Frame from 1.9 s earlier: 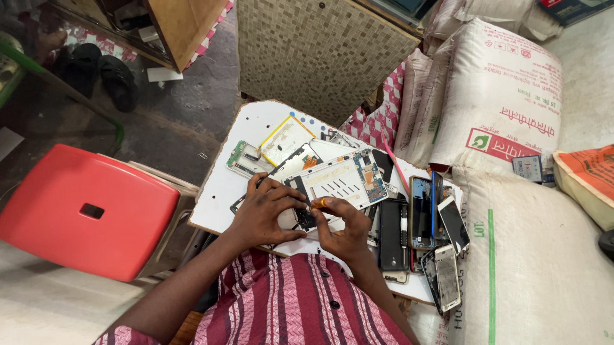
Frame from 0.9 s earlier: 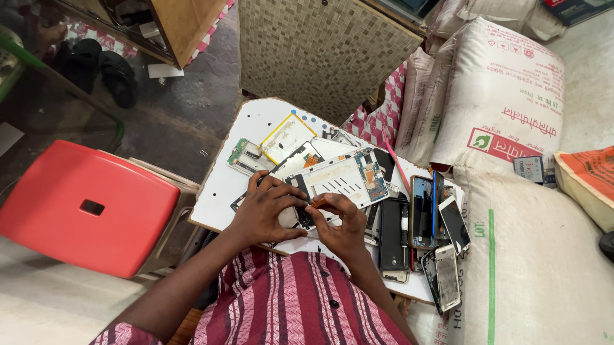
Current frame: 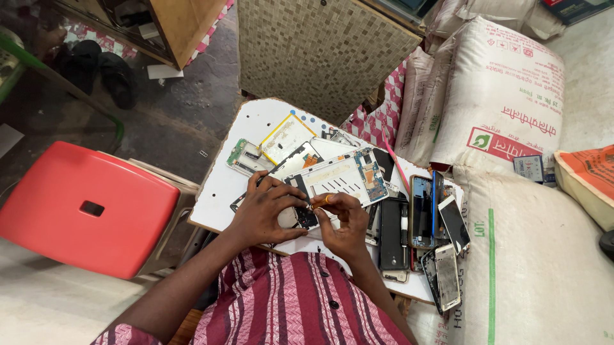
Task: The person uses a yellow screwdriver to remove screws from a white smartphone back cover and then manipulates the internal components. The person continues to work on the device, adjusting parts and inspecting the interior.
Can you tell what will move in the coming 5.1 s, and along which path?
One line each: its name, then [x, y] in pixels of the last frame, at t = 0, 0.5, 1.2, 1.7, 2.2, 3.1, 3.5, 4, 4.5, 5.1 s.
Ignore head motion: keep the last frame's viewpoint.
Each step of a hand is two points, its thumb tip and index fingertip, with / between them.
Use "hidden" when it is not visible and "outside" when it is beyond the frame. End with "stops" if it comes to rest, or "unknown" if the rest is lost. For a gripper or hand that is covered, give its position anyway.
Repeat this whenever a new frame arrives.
yellow screwdriver: [323, 201] [322, 200] [326, 199] [328, 199] [331, 198] [341, 198] stops
left hand: [303, 233]/[301, 206] [303, 233]/[300, 206] [304, 230]/[301, 206] [303, 228]/[303, 207] [304, 226]/[302, 208] [304, 215]/[304, 207] [265, 173]/[265, 167] [251, 164]/[251, 159] [251, 165]/[258, 157] [313, 238]/[313, 181]
right hand: [315, 211]/[330, 197] [311, 212]/[331, 197] [316, 210]/[336, 195] [319, 209]/[340, 194] [322, 207]/[345, 192] [334, 206]/[360, 189] stops

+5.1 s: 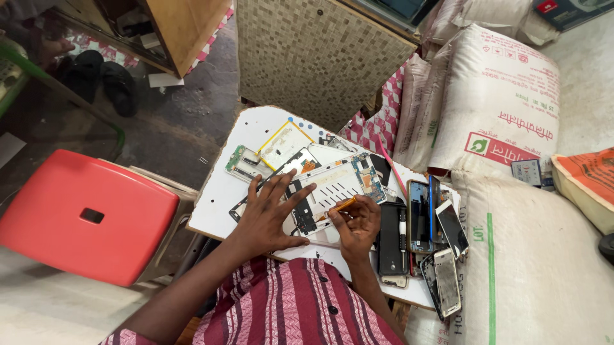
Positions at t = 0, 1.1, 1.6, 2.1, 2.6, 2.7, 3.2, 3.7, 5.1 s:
yellow screwdriver: [342, 206] [322, 223] [321, 224] [310, 232] [311, 232] [311, 232] [313, 232] [316, 240] [316, 234]
right hand: [334, 214]/[355, 196] [312, 230]/[325, 213] [312, 230]/[326, 214] [298, 237]/[308, 225] [300, 235]/[310, 227] [301, 236]/[311, 228] [305, 235]/[313, 229] [310, 241]/[318, 235] [308, 243]/[319, 233]

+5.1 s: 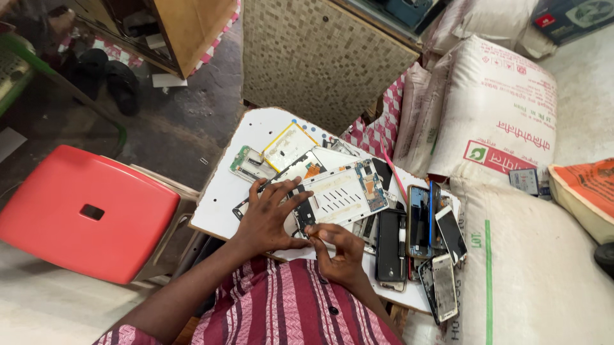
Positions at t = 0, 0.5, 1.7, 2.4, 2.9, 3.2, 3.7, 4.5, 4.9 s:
yellow screwdriver: [319, 233] [318, 231] [322, 233] [320, 229] [319, 230] [318, 231] [321, 228] [327, 220] [332, 214]
right hand: [310, 242]/[322, 231] [310, 241]/[325, 229] [313, 240]/[327, 229] [312, 239]/[326, 226] [310, 242]/[326, 227] [312, 240]/[328, 226] [314, 237]/[330, 221] [318, 231]/[339, 209] [324, 222]/[349, 198]

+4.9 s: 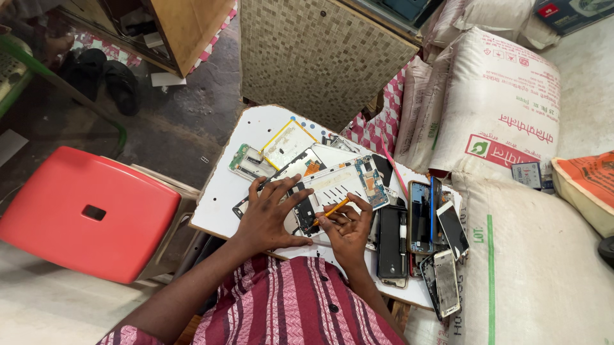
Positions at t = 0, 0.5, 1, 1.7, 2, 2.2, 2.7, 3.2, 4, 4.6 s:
yellow screwdriver: [332, 211] [331, 211] [334, 211] [333, 210] [330, 210] [332, 210] [335, 211] [333, 211] [345, 207] [346, 206]
left hand: [313, 245]/[309, 191] [312, 244]/[309, 192] [312, 245]/[308, 192] [313, 244]/[309, 191] [312, 244]/[308, 190] [312, 244]/[309, 191] [312, 244]/[309, 190] [312, 242]/[308, 189] [302, 232]/[300, 222] [303, 232]/[305, 225]
right hand: [323, 219]/[348, 196] [322, 220]/[347, 196] [323, 220]/[350, 198] [323, 219]/[349, 197] [320, 218]/[346, 195] [320, 217]/[347, 195] [323, 217]/[351, 197] [321, 218]/[348, 197] [332, 213]/[362, 193] [334, 212]/[363, 192]

